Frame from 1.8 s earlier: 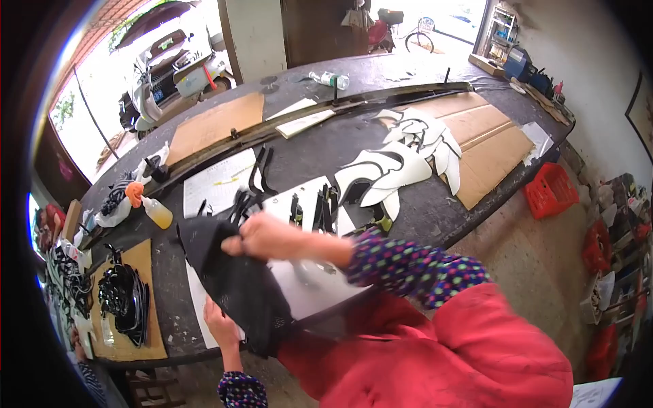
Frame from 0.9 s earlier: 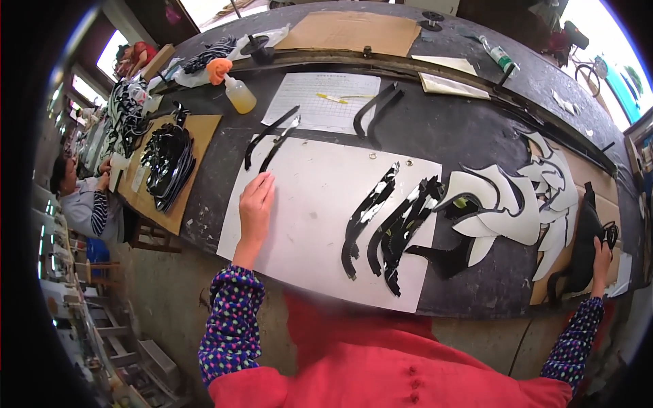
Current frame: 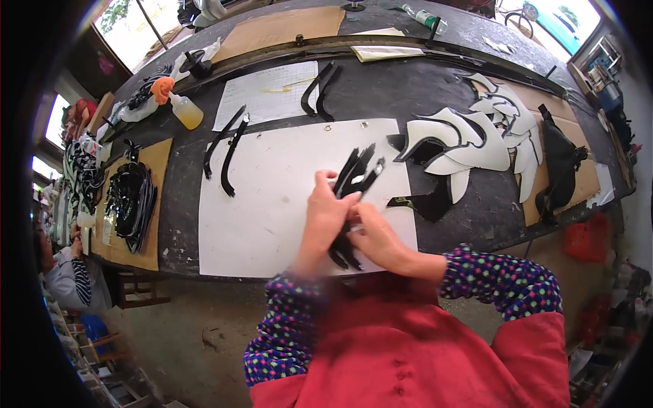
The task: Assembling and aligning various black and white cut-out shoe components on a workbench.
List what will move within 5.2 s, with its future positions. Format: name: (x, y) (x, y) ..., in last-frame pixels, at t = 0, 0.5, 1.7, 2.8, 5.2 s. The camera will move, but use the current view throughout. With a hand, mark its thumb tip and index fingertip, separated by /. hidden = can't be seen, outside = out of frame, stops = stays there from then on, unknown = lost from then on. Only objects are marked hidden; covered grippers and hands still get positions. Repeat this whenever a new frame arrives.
bundle of curved black strips: (349, 199) (238, 198) (228, 207) stops
glossy black shoe panel with white backing: (434, 201) (434, 201) (426, 118) (395, 171) (394, 169)
left hand: (354, 194)/(332, 177) (231, 198)/(219, 179) (328, 241)/(338, 225) (330, 250)/(338, 235) (331, 250)/(338, 237)
right hand: (349, 234)/(345, 213) (336, 240)/(324, 226) (477, 128)/(458, 129) (374, 229)/(376, 227) (374, 229)/(379, 226)

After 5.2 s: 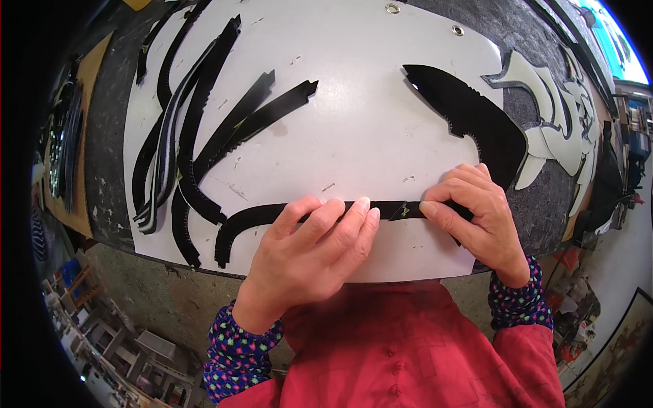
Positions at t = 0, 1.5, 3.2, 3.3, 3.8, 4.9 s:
glossy black shoe panel with white backing: (490, 128) (493, 132) (501, 136) (501, 137) (504, 140) (532, 338)
curved glossy black strip: (296, 212) (301, 211) (307, 210) (307, 211) (290, 204) (248, 270)
left hand: (347, 235)/(365, 215) (355, 235)/(381, 220) (358, 220)/(389, 200) (357, 221)/(388, 199) (300, 220)/(353, 197) (528, 335)/(513, 242)
right hand: (427, 213)/(435, 209) (423, 207)/(434, 209) (428, 219)/(431, 191) (428, 221)/(428, 190) (436, 194)/(432, 148) (536, 283)/(557, 241)

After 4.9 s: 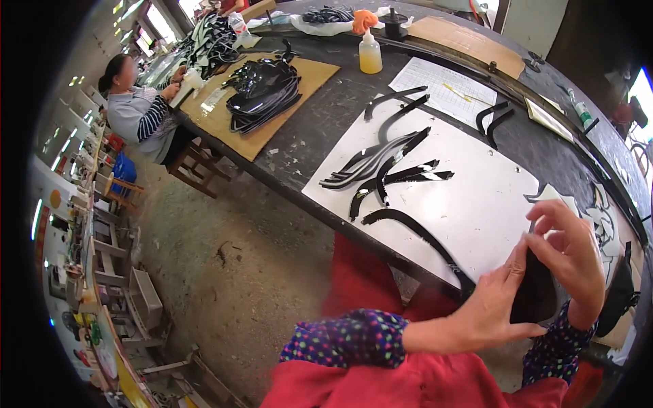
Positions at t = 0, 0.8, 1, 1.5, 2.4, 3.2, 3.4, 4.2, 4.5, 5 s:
glossy black shoe panel with white backing: (536, 280) (252, 55) (283, 77) (194, 6) (244, 105) (284, 77) stops
curved glossy black strip: (408, 221) (289, 110) (263, 87) (224, 56) hidden hidden hidden hidden hidden hidden
glossy black shoe panel with white backing: (578, 252) (578, 252) (578, 252) (578, 252) (578, 252) (578, 252) (583, 253) (614, 246) (640, 232) (512, 253)
left hand: (537, 323)/(521, 232) (250, 70)/(260, 30) (271, 99)/(283, 64) (198, 28)/outside (241, 105)/(262, 81) (434, 232)/(458, 223) (449, 251)/(466, 245) (546, 282)/(560, 257) (543, 281)/(555, 263) (424, 222)/(433, 213)
right hand: (530, 239)/(532, 216) (542, 242)/(541, 237) (552, 259)/(552, 256) (533, 240)/(532, 238) (543, 251)/(542, 245) (560, 269)/(560, 263) (571, 255)/(579, 243) (623, 238)/(625, 234) unknown

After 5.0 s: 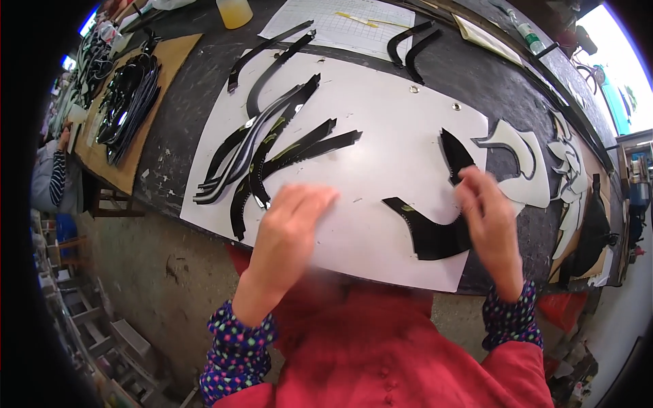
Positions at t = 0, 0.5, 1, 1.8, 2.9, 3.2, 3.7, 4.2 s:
glossy black shoe panel with white backing: (461, 219) (466, 174) (436, 158) (434, 161) (442, 166) (443, 167) (443, 167) hidden
curved glossy black strip: (296, 156) (297, 178) (301, 205) (299, 201) (304, 203) stops
left hand: (327, 213)/(336, 199) (323, 189)/(332, 173) (333, 237)/(346, 219) (332, 237)/(346, 218) (349, 235)/(360, 224) (330, 208)/(335, 198) (358, 233)/(358, 228) (357, 233)/(358, 229)
right hand: (457, 193)/(465, 172) (446, 217)/(450, 208) (400, 236)/(404, 227) (394, 235)/(399, 229) (385, 239)/(394, 230) stops

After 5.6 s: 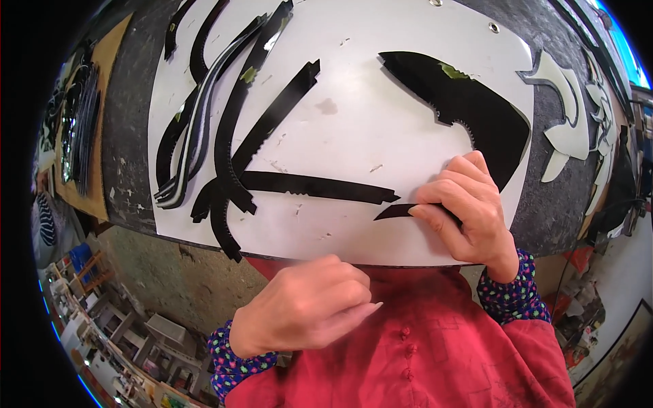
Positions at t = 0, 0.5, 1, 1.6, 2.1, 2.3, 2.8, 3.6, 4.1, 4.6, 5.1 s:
glossy black shoe panel with white backing: (492, 116) (482, 106) (485, 93) (486, 91) (485, 89) (485, 88) (484, 89) (484, 88) (485, 89) (489, 90) (493, 91)
left hand: (365, 303)/(361, 301) (336, 210)/(346, 196) (345, 199)/(356, 186) stops
right hand: (413, 208)/(424, 203) (422, 206)/(432, 200) (425, 180)/(436, 181) (424, 178)/(437, 178) (424, 181)/(438, 179) (423, 179)/(438, 178) stops

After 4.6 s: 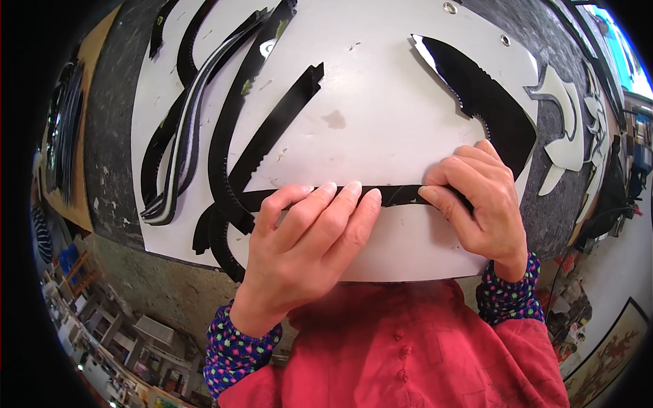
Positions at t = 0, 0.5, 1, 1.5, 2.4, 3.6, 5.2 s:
glossy black shoe panel with white backing: (503, 111) (508, 112) (517, 135) (524, 153) (540, 182) hidden hidden
curved glossy black strip: (301, 197) (304, 194) (290, 190) (281, 185) (288, 176) hidden hidden
curved glossy black strip: (263, 138) (263, 138) (263, 138) (263, 138) (263, 138) (348, 122) (347, 204)
curved glossy black strip: (231, 109) (231, 109) (231, 109) (231, 109) (231, 109) (314, 106) (267, 122)
glossy black shoe panel with white backing: (567, 152) (567, 152) (567, 152) (567, 152) (567, 152) (567, 152) (513, 183)
left hand: (344, 216)/(367, 198) (349, 210)/(389, 184) (344, 210)/(374, 178) (288, 209)/(337, 182) (389, 211)/(411, 167) unknown

